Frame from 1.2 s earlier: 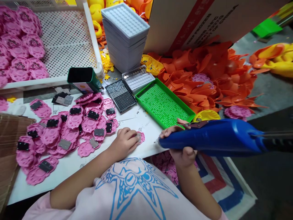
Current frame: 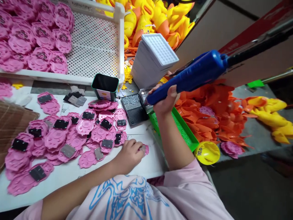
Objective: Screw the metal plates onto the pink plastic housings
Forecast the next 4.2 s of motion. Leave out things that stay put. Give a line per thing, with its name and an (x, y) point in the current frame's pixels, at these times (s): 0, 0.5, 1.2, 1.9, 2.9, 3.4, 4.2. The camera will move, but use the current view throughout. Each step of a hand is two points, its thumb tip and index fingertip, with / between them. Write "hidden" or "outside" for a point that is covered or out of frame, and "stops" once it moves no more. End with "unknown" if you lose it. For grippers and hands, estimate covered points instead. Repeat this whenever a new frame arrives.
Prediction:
blue electric screwdriver: (189, 79) (185, 78) (184, 77) (183, 77) (213, 146) (211, 158) (210, 105)
right hand: (176, 80)/(163, 88) (170, 81)/(164, 84) (169, 80)/(163, 87) (170, 80)/(163, 87) (205, 159)/(183, 136) (199, 171)/(180, 136) (206, 110)/(180, 100)

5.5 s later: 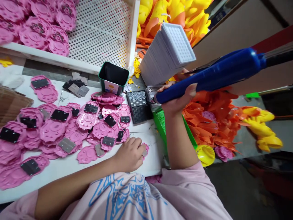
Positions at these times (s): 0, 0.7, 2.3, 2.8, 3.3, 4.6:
blue electric screwdriver: (211, 76) (224, 164) (215, 85) (204, 80) (204, 77) (235, 175)
pink plastic housing: (144, 150) (143, 159) stops
right hand: (197, 82)/(182, 75) (224, 179)/(198, 144) (198, 90)/(182, 80) (189, 84)/(176, 74) (187, 84)/(170, 82) (220, 188)/(197, 149)

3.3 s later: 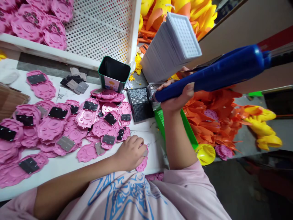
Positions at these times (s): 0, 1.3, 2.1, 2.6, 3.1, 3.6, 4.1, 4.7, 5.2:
blue electric screwdriver: (212, 73) (240, 177) (235, 183) (236, 200) (244, 103) (210, 76) (208, 74) (251, 100) (237, 161)
pink plastic housing: (143, 158) (144, 158) (144, 157) (144, 158) (145, 155) (147, 152) stops
left hand: (142, 156)/(143, 150) (145, 154)/(144, 149) (144, 155)/(143, 149) (144, 155)/(143, 150) (145, 167)/(150, 148) (140, 160)/(149, 147) (140, 160)/(149, 147) (144, 162)/(146, 146) (143, 158)/(148, 142)
right hand: (193, 80)/(173, 79) (224, 190)/(200, 149) (220, 198)/(198, 153) (214, 213)/(195, 159) (225, 110)/(208, 88) (202, 79)/(182, 70) (198, 77)/(175, 73) (250, 107)/(209, 86) (224, 174)/(197, 144)

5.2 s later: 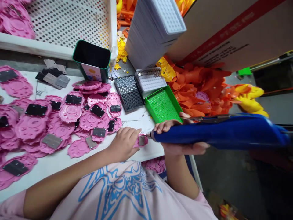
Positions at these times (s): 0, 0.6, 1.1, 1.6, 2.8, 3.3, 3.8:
blue electric screwdriver: (220, 133) (216, 136) (215, 142) (229, 151) (202, 162) (192, 162) (201, 164)
pink plastic housing: (140, 141) (140, 142) (141, 142) (140, 141) outside outside hidden
gray metal plate: (142, 141) (142, 141) (143, 141) (142, 141) outside outside hidden
left hand: (138, 147)/(141, 131) (138, 147)/(141, 132) (139, 148)/(141, 134) (138, 148)/(141, 132) outside (7, 143)/outside outside
right hand: (208, 147)/(183, 124) (206, 148)/(181, 123) (195, 153)/(176, 123) (220, 165)/(186, 135) (201, 173)/(182, 143) (199, 173)/(179, 141) (201, 179)/(177, 146)

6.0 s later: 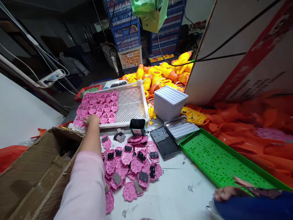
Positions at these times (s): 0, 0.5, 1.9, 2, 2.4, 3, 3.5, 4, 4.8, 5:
pink plastic housing: hidden (98, 114) (180, 203) (180, 203) (180, 203) (180, 203) (180, 203) (184, 202) (185, 200) (186, 201)
gray metal plate: hidden hidden hidden hidden (123, 131) (122, 135) (123, 133) (183, 201) (187, 200) (188, 200)

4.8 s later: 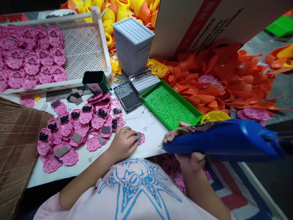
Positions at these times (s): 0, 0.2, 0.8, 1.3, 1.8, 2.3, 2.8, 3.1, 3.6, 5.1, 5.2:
blue electric screwdriver: (220, 141) (219, 138) (212, 131) (198, 88) (149, 52) (145, 54) (151, 51) (168, 74) (171, 121) hidden (161, 132)
right hand: (200, 156)/(181, 129) (199, 153)/(181, 129) (197, 147)/(177, 118) (184, 103)/(168, 89) (140, 63)/(136, 68) (135, 62)/(136, 65) (143, 59)/(138, 56) (168, 85)/(151, 77) (173, 132)/(157, 109) unknown

